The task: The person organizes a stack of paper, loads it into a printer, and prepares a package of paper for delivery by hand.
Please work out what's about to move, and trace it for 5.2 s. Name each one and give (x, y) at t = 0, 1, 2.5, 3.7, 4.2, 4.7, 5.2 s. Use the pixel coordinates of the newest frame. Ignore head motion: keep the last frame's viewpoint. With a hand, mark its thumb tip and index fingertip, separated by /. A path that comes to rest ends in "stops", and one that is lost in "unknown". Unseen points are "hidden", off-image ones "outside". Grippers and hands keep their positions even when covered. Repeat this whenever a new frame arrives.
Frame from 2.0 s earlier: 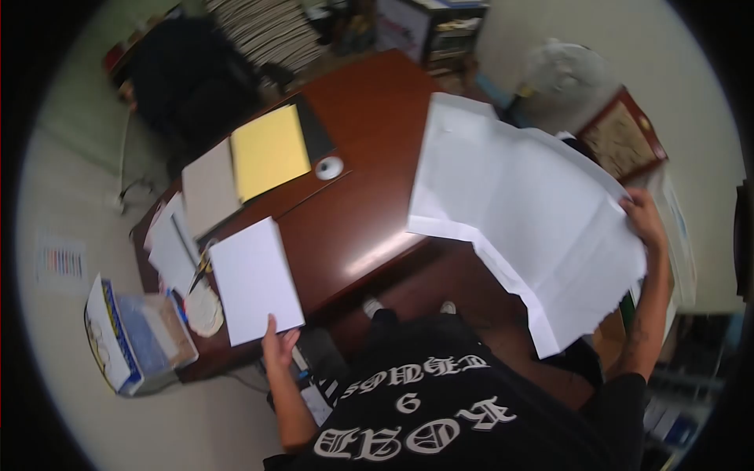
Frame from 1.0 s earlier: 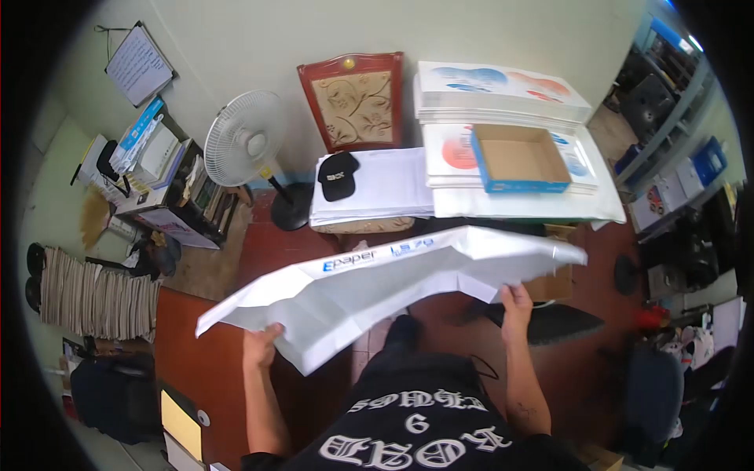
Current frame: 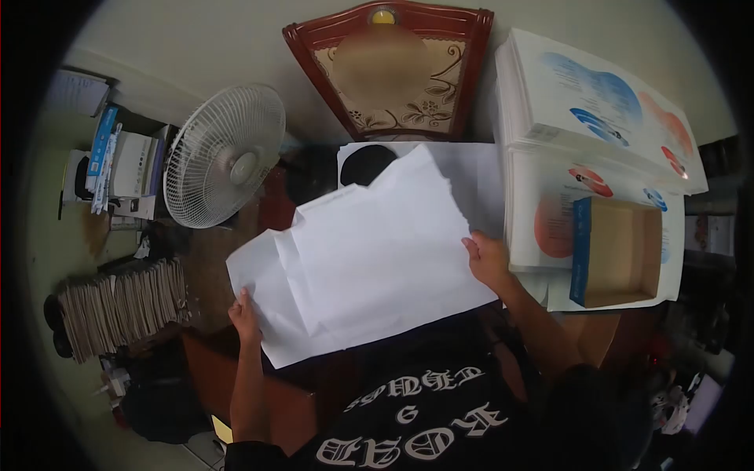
large white paper ream wrapper: (365, 261) (411, 218) (414, 198) hidden hidden hidden hidden
black baseball cap: (366, 165) (371, 165) (384, 195) hidden hidden hidden hidden
left hand: (244, 288)/(251, 307) (366, 175)/(350, 164) (380, 371)/(365, 369) (484, 439)/(486, 436) (487, 466)/(488, 460) outside/(472, 470) outside
right hand: (468, 238)/(478, 246) (474, 207)/(470, 209) (431, 220)/(432, 212) outside outside outside outside

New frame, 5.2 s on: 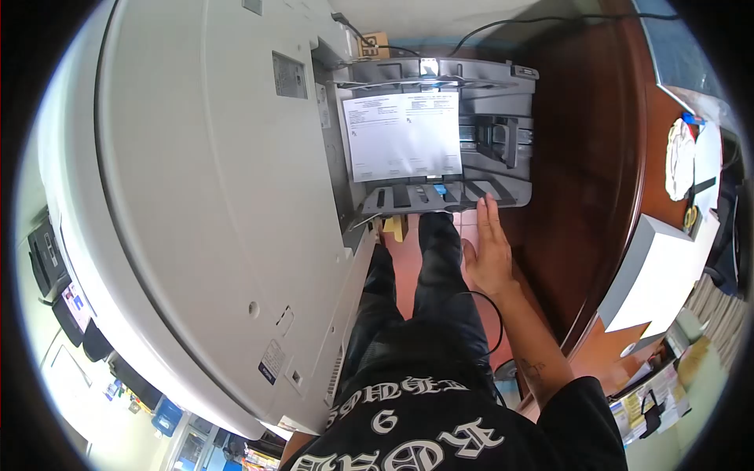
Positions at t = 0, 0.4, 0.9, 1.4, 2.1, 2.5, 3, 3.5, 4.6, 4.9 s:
stack of white paper: (650, 277) (650, 277) (650, 277) (650, 277) (650, 277) (650, 277) (650, 277) (650, 277) (660, 289) (660, 292)
left hand: (344, 368)/(344, 362) (347, 368)/(345, 359) (328, 357)/(329, 343) (238, 384)/(207, 371) (230, 408)/(227, 377) (234, 404)/(228, 371) (242, 405)/(237, 374) (327, 380)/(329, 359) (646, 316)/(633, 300) (646, 308)/(631, 289)
right hand: (471, 241)/(484, 200) (469, 240)/(481, 201) (444, 314)/(452, 290) (375, 418)/(384, 408) (233, 434)/(203, 426) (239, 445)/(201, 436) (272, 457)/(249, 457) (460, 460)/(501, 467) (676, 306)/(676, 298) (684, 313)/(686, 303)

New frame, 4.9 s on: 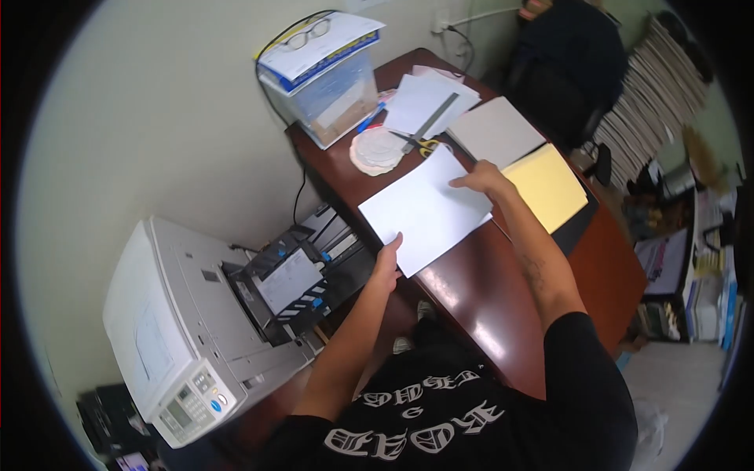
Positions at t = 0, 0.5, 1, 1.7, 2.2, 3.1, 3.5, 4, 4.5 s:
stack of white paper: (425, 211) (419, 211) (526, 303) (545, 359) (560, 360) (561, 355) (564, 354) (578, 365) (587, 380)
left hand: (401, 233)/(404, 238) (380, 241)/(391, 253) (418, 292)/(469, 296) (518, 362)/(511, 348) (544, 351)/(534, 339) (539, 340)/(537, 323) (543, 338)/(543, 320) (571, 357)/(571, 337) (589, 400)/(612, 390)
right hand: (453, 186)/(476, 176) (453, 188)/(451, 183) (569, 342)/(567, 318) (567, 361)/(567, 352) (580, 363)/(587, 351) (563, 371)/(592, 347) (562, 369)/(591, 346) (612, 369)/(612, 361) (626, 369)/(611, 347)

